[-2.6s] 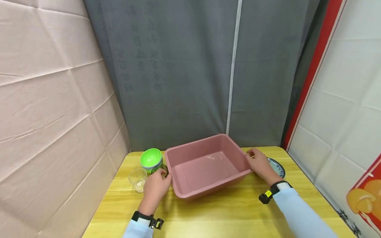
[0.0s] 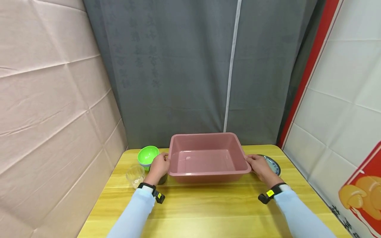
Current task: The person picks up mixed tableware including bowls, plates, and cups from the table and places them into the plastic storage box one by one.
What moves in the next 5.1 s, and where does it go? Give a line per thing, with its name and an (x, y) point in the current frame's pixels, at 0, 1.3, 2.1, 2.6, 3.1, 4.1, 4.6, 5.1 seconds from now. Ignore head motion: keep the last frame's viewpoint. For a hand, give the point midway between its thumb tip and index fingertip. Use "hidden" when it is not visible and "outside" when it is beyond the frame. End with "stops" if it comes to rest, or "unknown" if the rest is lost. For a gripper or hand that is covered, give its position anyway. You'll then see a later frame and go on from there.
blue patterned plate: (268, 165) (268, 165) (268, 165) (268, 165) (266, 166) (272, 163) (270, 161) (253, 164)
left hand: (168, 158) (160, 171) (163, 189) (164, 190) (166, 189) (166, 186) (167, 185) (169, 182)
right hand: (246, 158) (261, 166) (282, 169) (280, 173) (281, 170) (290, 166) (286, 164) (268, 164)

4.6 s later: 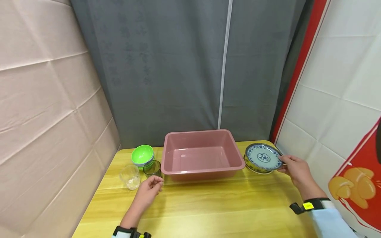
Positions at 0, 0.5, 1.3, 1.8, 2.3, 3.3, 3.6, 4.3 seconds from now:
blue patterned plate: (264, 157) (247, 161) (214, 173) (206, 178) (204, 179) (202, 179) (201, 171) (205, 149)
left hand: (162, 184) (164, 181) (185, 176) (188, 177) (188, 179) (187, 178) (186, 171) (192, 148)
right hand: (279, 159) (262, 159) (228, 168) (219, 172) (218, 173) (224, 173) (230, 177) (230, 184)

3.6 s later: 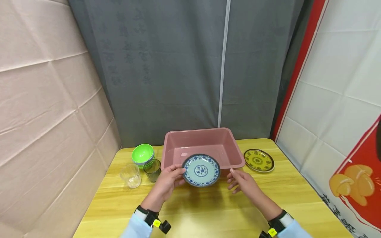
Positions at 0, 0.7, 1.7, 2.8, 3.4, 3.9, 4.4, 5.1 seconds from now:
blue patterned plate: (201, 170) (205, 148) (214, 143) (210, 152) stops
left hand: (186, 170) (191, 147) (203, 143) (200, 152) (200, 149) (200, 149) (201, 145) (192, 147)
right hand: (230, 175) (230, 182) (234, 186) (240, 188) (239, 189) (239, 190) (239, 190) (234, 187)

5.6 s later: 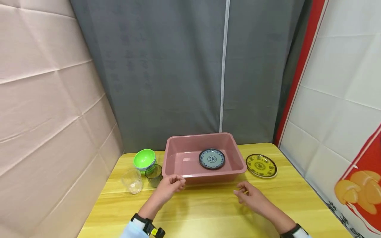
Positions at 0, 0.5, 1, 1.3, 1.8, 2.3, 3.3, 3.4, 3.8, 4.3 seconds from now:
yellow patterned plate: (261, 165) (261, 165) (261, 165) (261, 165) (261, 165) (261, 166) (264, 166) (264, 165) (264, 163) (265, 157)
left hand: (183, 183) (178, 196) (178, 198) (178, 199) (179, 198) (178, 199) (177, 199) (176, 200) (176, 199) (176, 196)
right hand: (236, 191) (236, 193) (246, 192) (263, 180) (276, 170) (276, 173) (282, 170) (282, 169) (283, 163) (283, 158)

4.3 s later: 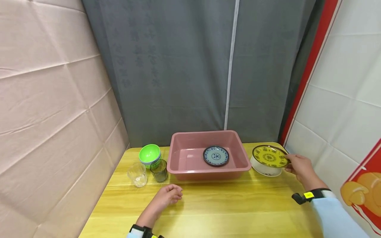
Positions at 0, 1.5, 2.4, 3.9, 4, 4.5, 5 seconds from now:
yellow patterned plate: (270, 156) (216, 184) (212, 188) (213, 159) (214, 157) (215, 149) (215, 152)
left hand: (180, 192) (195, 186) (196, 187) (198, 158) (200, 156) (203, 148) (206, 148)
right hand: (288, 157) (230, 178) (226, 182) (238, 191) (239, 192) (241, 197) (242, 202)

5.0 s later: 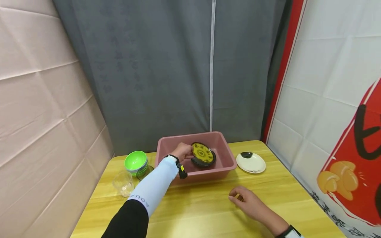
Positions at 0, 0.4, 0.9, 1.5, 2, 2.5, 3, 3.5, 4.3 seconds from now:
left hand: (193, 150) (193, 151) (193, 152) (193, 151) (194, 151) (196, 150) (201, 146) (190, 165) (177, 193)
right hand: (229, 200) (230, 202) (230, 205) (231, 207) (233, 207) (232, 207) (231, 206) (230, 199) (226, 194)

